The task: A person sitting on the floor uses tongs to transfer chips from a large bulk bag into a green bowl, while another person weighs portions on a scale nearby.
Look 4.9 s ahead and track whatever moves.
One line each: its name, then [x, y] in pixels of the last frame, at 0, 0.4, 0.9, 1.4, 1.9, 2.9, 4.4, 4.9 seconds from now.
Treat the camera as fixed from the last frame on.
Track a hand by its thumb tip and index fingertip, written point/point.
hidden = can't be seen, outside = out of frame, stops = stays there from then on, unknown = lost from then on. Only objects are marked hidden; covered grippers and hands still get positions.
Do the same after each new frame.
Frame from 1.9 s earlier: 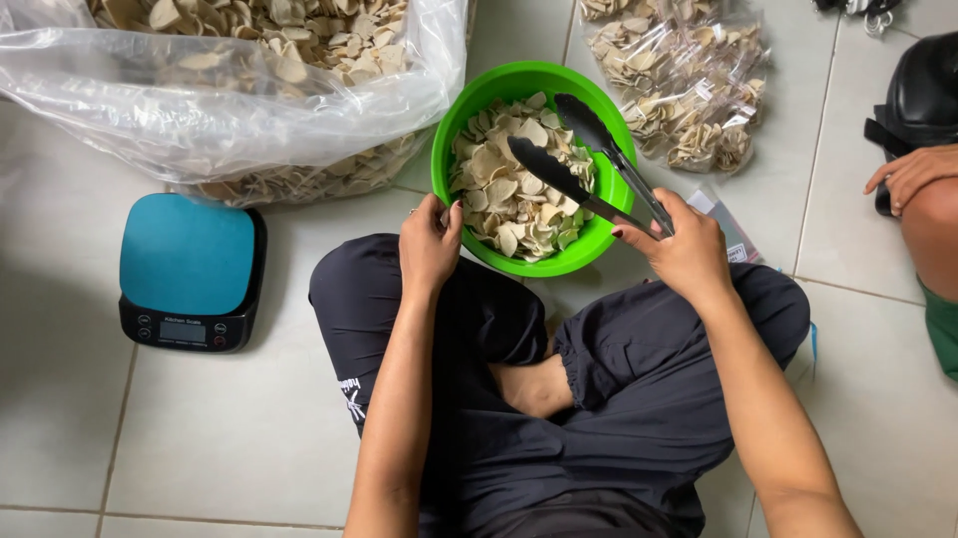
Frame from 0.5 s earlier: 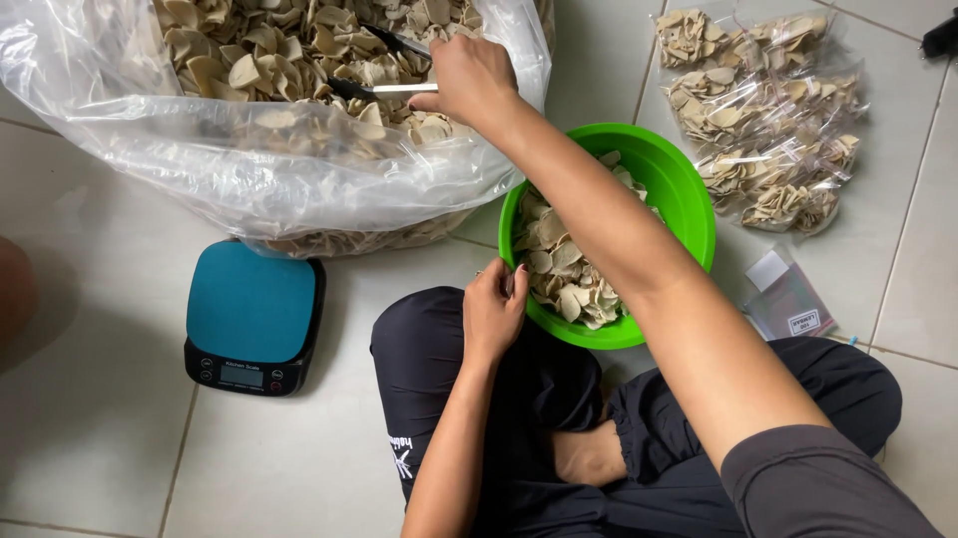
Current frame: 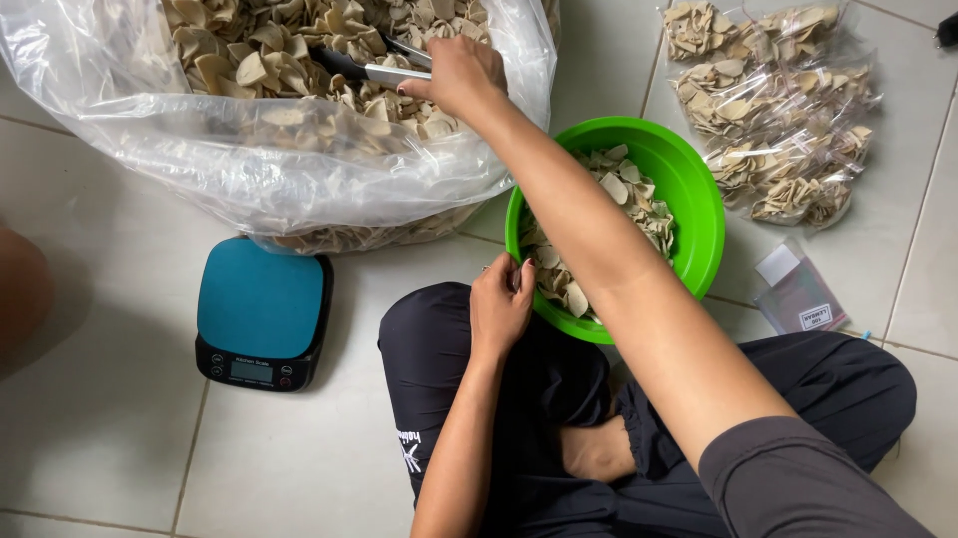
black-tipped metal tongs: [389, 63] [409, 66] [558, 126] [689, 245] [676, 263] [690, 252] [584, 162] [428, 106]
right hand: [399, 87]/[438, 72] [435, 90]/[469, 80] [594, 171]/[621, 166] [710, 292]/[747, 264] [698, 310]/[728, 289] [709, 298]/[749, 279] [589, 179]/[673, 108] [441, 111]/[486, 81]

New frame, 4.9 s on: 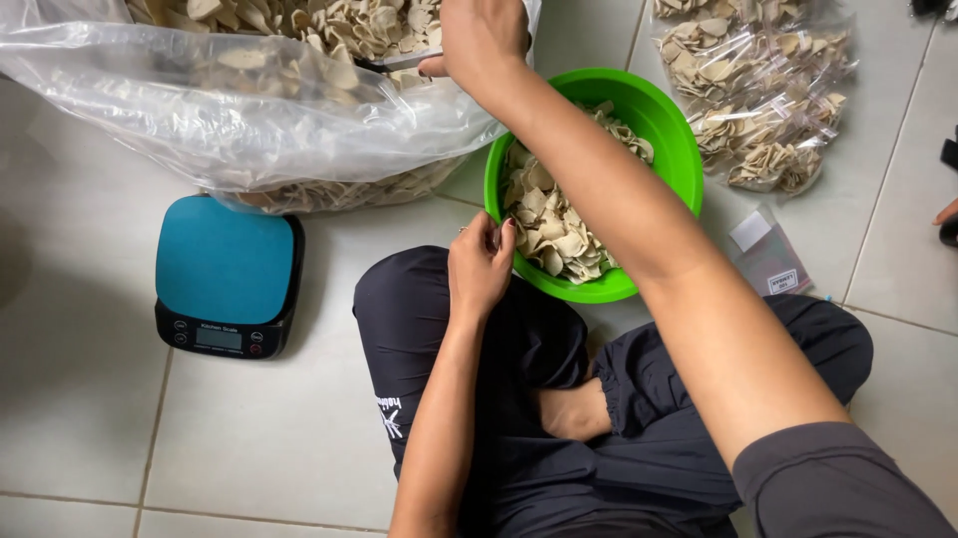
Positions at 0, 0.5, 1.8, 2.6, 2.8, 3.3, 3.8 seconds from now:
black-tipped metal tongs: [401, 60] [386, 46] [574, 79] [656, 219] [612, 264] [656, 204] [676, 218]
right hand: [415, 66]/[463, 34] [400, 75]/[431, 21] [607, 128]/[615, 135] [675, 268]/[696, 255] [638, 311]/[660, 282] [666, 253]/[691, 242] [694, 266]/[722, 251]

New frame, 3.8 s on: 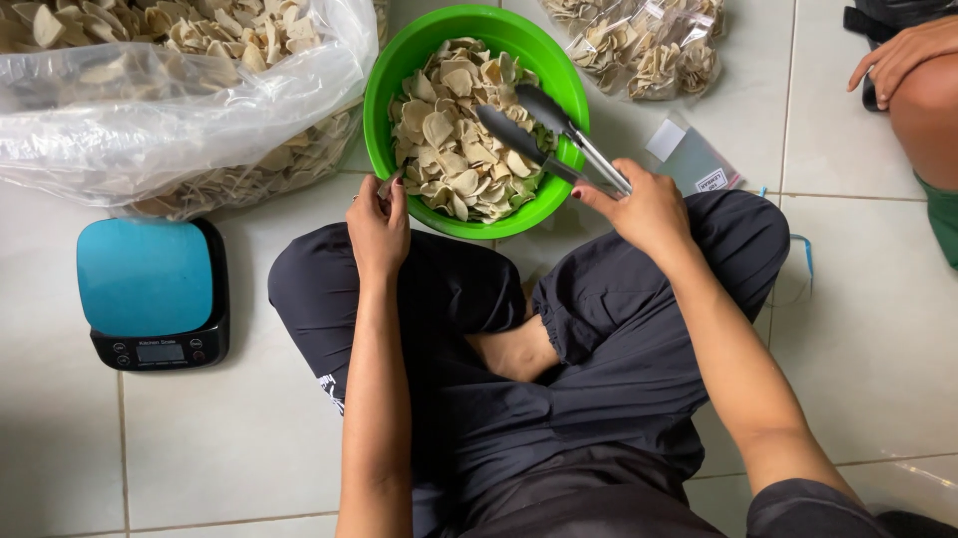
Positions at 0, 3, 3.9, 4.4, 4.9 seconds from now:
black-tipped metal tongs: [558, 148] hidden outside [461, 76] [556, 142]
left hand: [397, 183]/[391, 203] [392, 187]/[377, 216] [392, 185]/[376, 215] [389, 182]/[381, 209] [390, 181]/[385, 204]

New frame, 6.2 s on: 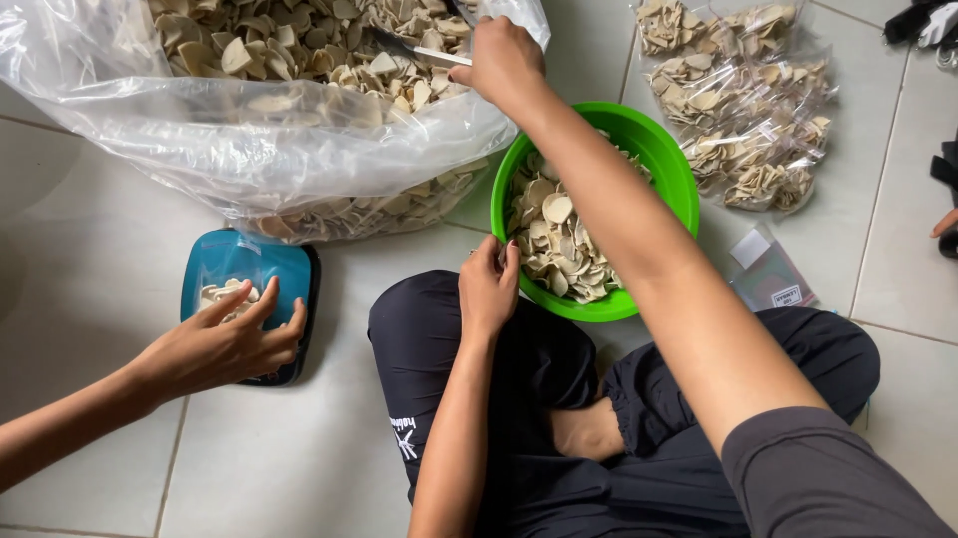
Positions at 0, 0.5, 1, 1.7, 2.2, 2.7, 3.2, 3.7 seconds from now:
black-tipped metal tongs: [434, 40] [427, 24] [450, 44] [655, 228] [638, 253] [656, 217] [667, 229] [441, 75]
right hand: [452, 71]/[488, 49] [449, 60]/[481, 45] [485, 79]/[514, 70] [689, 280]/[701, 267] [666, 307]/[700, 267] [677, 271]/[706, 247] [689, 301]/[724, 259] [461, 147]/[487, 122]

